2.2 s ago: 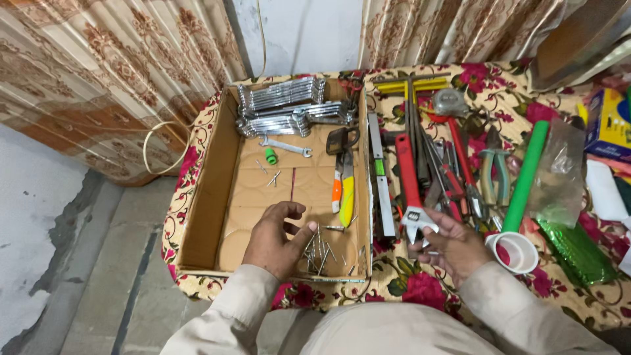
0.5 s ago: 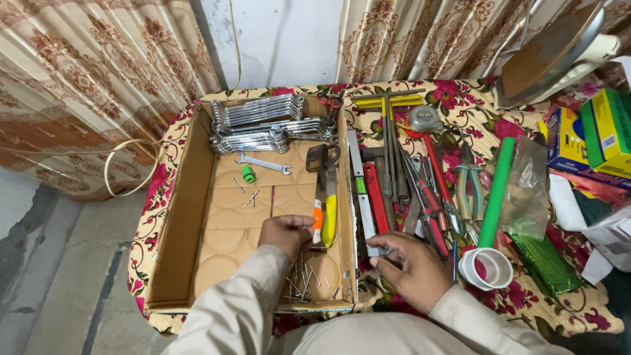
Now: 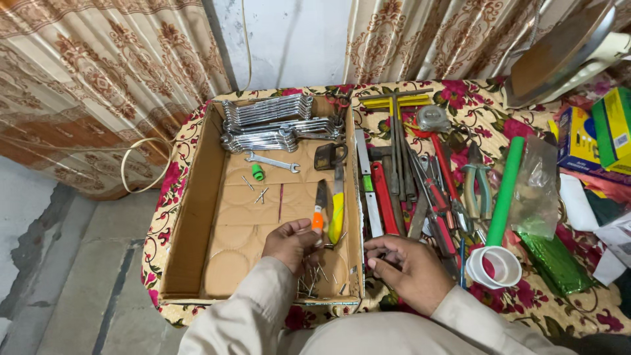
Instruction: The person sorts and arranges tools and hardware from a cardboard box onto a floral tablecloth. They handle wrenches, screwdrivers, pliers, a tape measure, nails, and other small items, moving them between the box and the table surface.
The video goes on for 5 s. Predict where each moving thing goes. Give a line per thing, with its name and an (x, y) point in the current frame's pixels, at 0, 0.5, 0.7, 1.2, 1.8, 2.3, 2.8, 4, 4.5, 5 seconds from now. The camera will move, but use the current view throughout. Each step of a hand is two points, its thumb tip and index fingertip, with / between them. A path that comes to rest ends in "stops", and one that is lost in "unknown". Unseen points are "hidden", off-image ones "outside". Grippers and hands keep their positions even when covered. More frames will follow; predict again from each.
knife with orange and white handle: (318, 212) (335, 209) (364, 213) (397, 204) (443, 194) (483, 186) (467, 192) (462, 195) stops
left hand: (317, 230)/(310, 222) (351, 259)/(346, 235) (362, 270)/(361, 244) (371, 278)/(363, 242) (373, 280)/(365, 244) (373, 280)/(364, 245) (371, 277)/(363, 243) (336, 237)/(336, 206) (337, 230)/(323, 208) (326, 218)/(330, 222)
right hand: (370, 263)/(365, 250) (367, 263)/(360, 257) (364, 261)/(358, 256) (380, 242)/(376, 242) (443, 233)/(443, 229) (485, 221)/(490, 221) (475, 214)/(482, 219) (366, 263)/(363, 253) (371, 263)/(370, 252) (374, 263)/(370, 254)

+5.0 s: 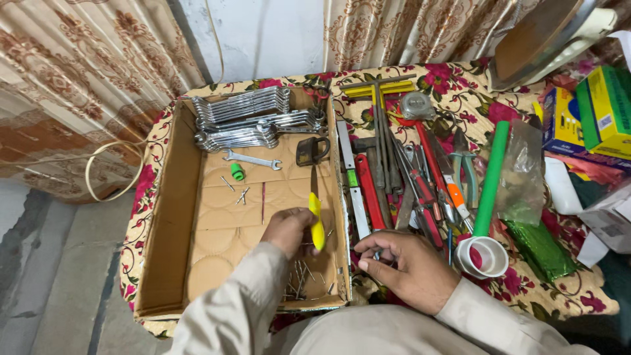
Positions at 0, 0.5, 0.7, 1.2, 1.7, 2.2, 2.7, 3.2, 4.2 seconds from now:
yellow-handled knife: (314, 202) (344, 199) (370, 198) (462, 182) (464, 184) (462, 182) (455, 178) stops
left hand: (312, 217)/(317, 221) (345, 241)/(351, 224) (368, 242)/(374, 219) (358, 278)/(364, 249) (355, 283)/(369, 255) (358, 285)/(369, 256) (357, 282)/(370, 253) (354, 282)/(368, 258) (281, 255)/(284, 230)
right hand: (362, 265)/(358, 255) (363, 254)/(356, 230) (370, 253)/(367, 235) (463, 227)/(477, 208) (469, 217)/(481, 199) (465, 212)/(471, 196) (439, 231)/(445, 213) (403, 251)/(405, 235) (336, 299)/(329, 276)

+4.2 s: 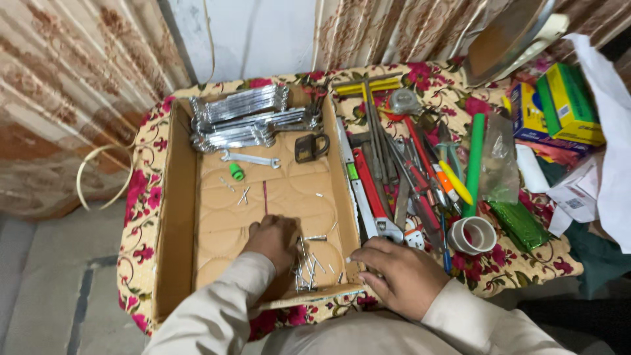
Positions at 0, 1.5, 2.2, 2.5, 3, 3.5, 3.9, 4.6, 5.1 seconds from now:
silver open-ended spanner: (250, 159) (253, 155) (276, 172) (280, 179) (287, 182) (290, 185) (423, 189) (442, 177) (418, 186)
left hand: (296, 247)/(295, 223) (271, 186)/(272, 149) (278, 201)/(279, 195) (284, 212)/(277, 202) (300, 215)/(297, 206) (303, 199)/(288, 189) (409, 221)/(400, 204) (411, 247)/(394, 229) (387, 258)/(376, 247)
right hand: (364, 278)/(355, 258) (377, 279)/(363, 255) (382, 266)/(370, 243) (383, 266)/(368, 242) (406, 268)/(388, 245) (418, 267)/(399, 247) (417, 222)/(404, 219) (442, 206)/(437, 207) (425, 210)/(423, 211)

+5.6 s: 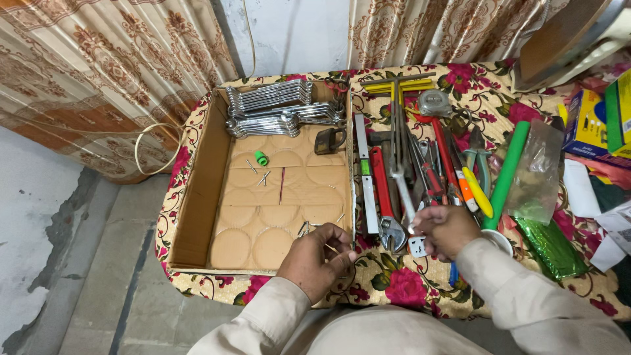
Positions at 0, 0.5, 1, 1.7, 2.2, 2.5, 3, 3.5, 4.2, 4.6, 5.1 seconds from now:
silver open-ended spanner: (405, 197) (504, 183) (504, 184) (490, 180) stops
small green plastic fitting: (261, 158) (261, 158) (261, 158) (261, 158) (280, 172) (294, 183) (393, 222) (423, 249) (428, 266) hidden hidden
left hand: (354, 256)/(346, 247) (356, 255)/(349, 246) (356, 252)/(348, 243) (283, 193)/(273, 178) (271, 182)/(264, 165) (306, 186)/(296, 179) (404, 228)/(384, 216) (332, 197)/(340, 209) (308, 200)/(317, 210) (268, 209)/(262, 204) (260, 188)/(262, 187)
right hand: (417, 222)/(415, 222) (513, 207)/(510, 206) (522, 200)/(524, 200) (435, 213)/(434, 204) (411, 233)/(409, 226) (386, 232)/(384, 221) (400, 240)/(395, 218) (431, 261)/(420, 240) (428, 265)/(428, 251) (385, 241)/(383, 236) (377, 247)/(376, 242)

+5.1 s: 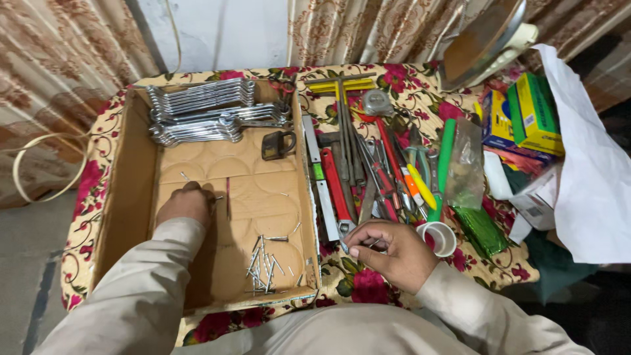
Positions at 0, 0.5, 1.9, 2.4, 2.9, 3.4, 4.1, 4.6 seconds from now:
small bunch of steel nails: (216, 198) hidden hidden (201, 201) (250, 206) (263, 220) (270, 232) (274, 228)
left hand: (212, 199)/(213, 197) (197, 187)/(190, 186) (183, 179)/(186, 183) (224, 199)/(218, 203) (280, 203)/(281, 202) (252, 198)/(278, 186) (256, 196)/(286, 188) (241, 183)/(293, 179)
right hand: (353, 253)/(350, 247) (343, 249)/(340, 245) (325, 246)/(321, 243) (329, 237)/(324, 236) (300, 189)/(292, 192) (291, 210)/(290, 210) (286, 213)/(288, 212) (321, 207)/(320, 207)

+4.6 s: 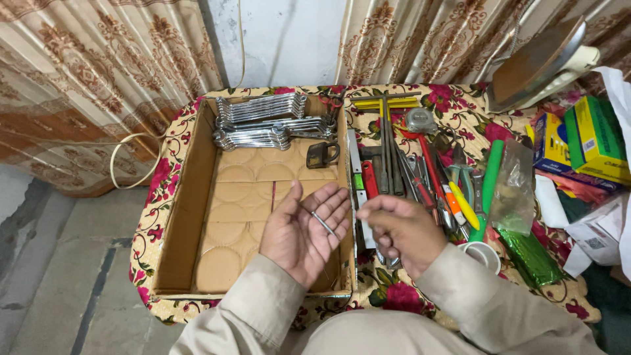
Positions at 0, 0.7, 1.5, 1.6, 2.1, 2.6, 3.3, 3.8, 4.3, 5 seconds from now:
small bunch of steel nails: (323, 224) (400, 220) hidden hidden hidden hidden hidden hidden hidden hidden
single steel nail: hidden hidden hidden hidden hidden hidden (324, 243) (418, 231) (484, 268) hidden
left hand: (292, 184)/(337, 185) (305, 182)/(343, 189) (269, 187)/(309, 191) (266, 187)/(306, 192) (242, 190)/(275, 193) (295, 259)/(286, 248) (307, 244)/(304, 238) (333, 243)/(333, 229) (305, 249)/(300, 249) (311, 162)/(299, 147)
right hand: (362, 214)/(360, 214) (410, 211)/(395, 210) (488, 261)/(480, 254) (487, 259)/(481, 253) (451, 242)/(451, 231) (324, 250)/(319, 243) (328, 250)/(319, 236) (432, 238)/(429, 228) (488, 274)/(488, 263) (377, 246)/(372, 229)

